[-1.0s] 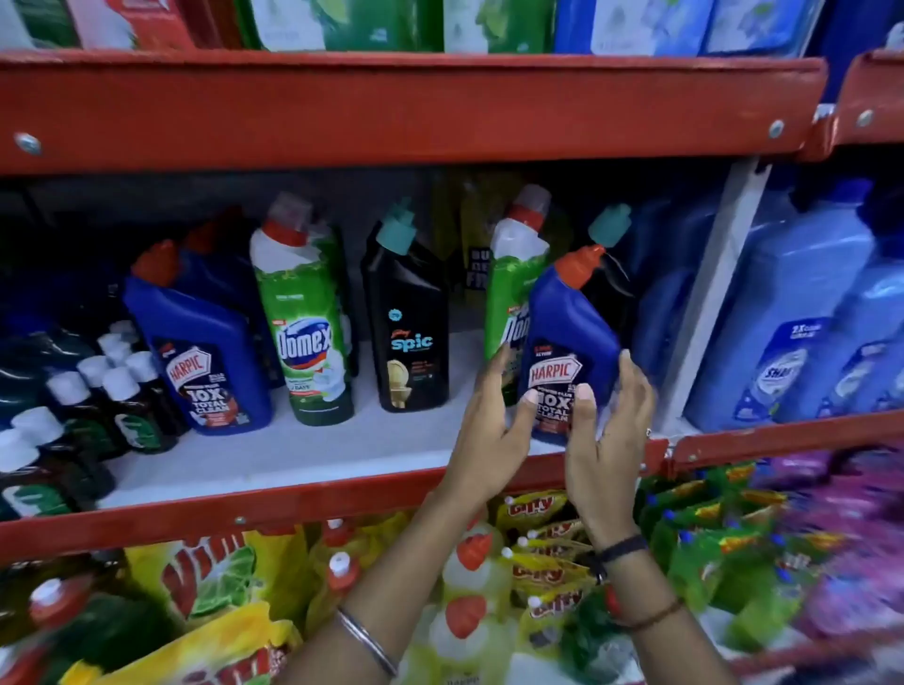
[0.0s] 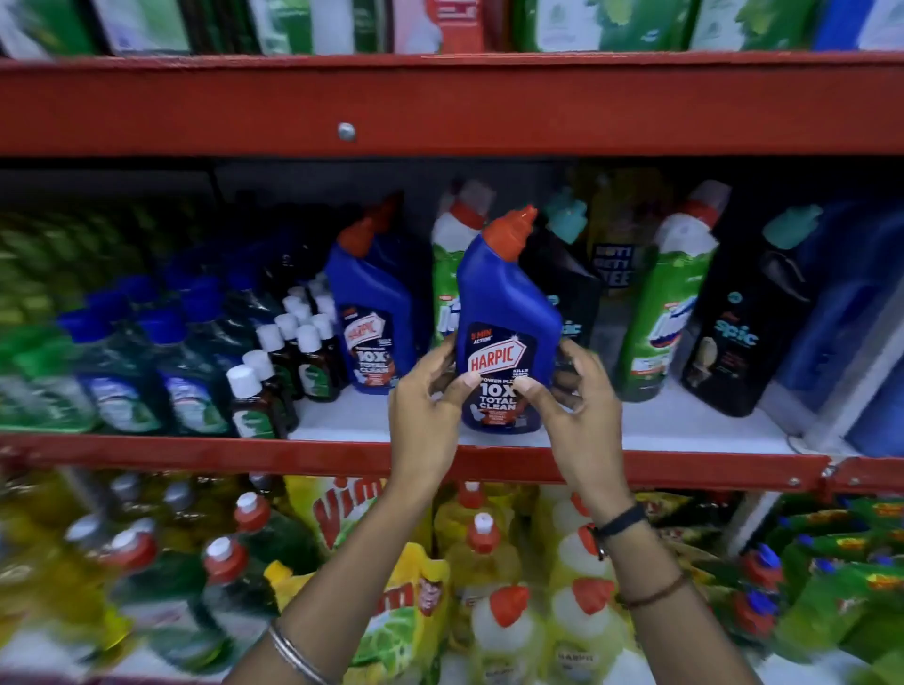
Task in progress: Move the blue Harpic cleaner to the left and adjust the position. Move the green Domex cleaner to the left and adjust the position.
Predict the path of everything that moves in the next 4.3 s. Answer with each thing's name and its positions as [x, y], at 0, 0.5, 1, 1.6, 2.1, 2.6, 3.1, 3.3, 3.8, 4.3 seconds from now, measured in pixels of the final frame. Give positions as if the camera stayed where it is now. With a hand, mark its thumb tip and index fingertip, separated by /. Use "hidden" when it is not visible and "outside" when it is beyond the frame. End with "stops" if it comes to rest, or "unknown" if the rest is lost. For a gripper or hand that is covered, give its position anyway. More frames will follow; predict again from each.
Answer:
blue Harpic bottle: [503, 332] [361, 339] stops
green Domex bottle: [670, 297] [670, 297] [670, 297] [670, 297] [673, 298] [628, 301] [474, 313] stops
left hand: [475, 373]/[468, 328] [337, 382]/[327, 342] [339, 383]/[321, 341] [621, 377]/[615, 350] [652, 346]/[640, 319] [610, 356]/[587, 312] [458, 372]/[435, 323] [453, 374]/[427, 327] [458, 386]/[436, 337] [673, 347]/[676, 331]
right hand: [518, 373]/[545, 334] [400, 370]/[413, 337] [403, 373]/[413, 341] [685, 348]/[684, 331] [674, 347]/[681, 326] [634, 354]/[645, 323] [484, 366]/[493, 332] [480, 370]/[490, 337] [485, 370]/[493, 336] [773, 367]/[780, 334]

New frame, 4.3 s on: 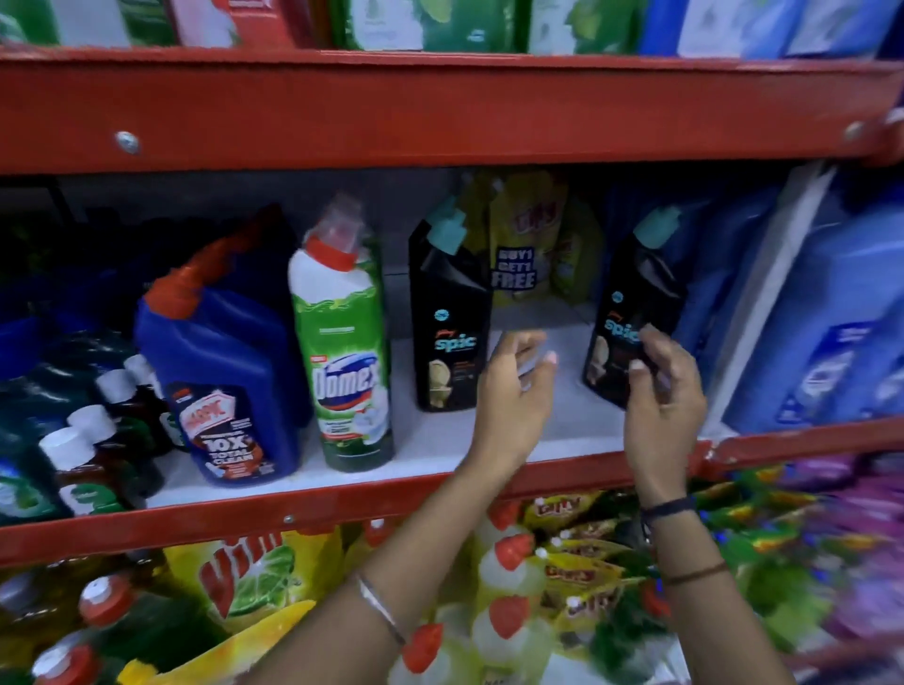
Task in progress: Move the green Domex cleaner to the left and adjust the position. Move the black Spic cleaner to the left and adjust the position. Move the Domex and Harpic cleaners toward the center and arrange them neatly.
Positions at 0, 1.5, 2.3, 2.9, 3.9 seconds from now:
black Spic bottle: [633, 314] [456, 348] stops
left hand: [549, 355]/[551, 339] [440, 395]/[421, 364] [446, 400]/[405, 342] [311, 427]/[281, 375] [160, 460]/[170, 402]
right hand: [641, 365]/[644, 332] [487, 390]/[490, 346] [518, 380]/[491, 364] [418, 438]/[398, 392] [286, 476]/[296, 415]

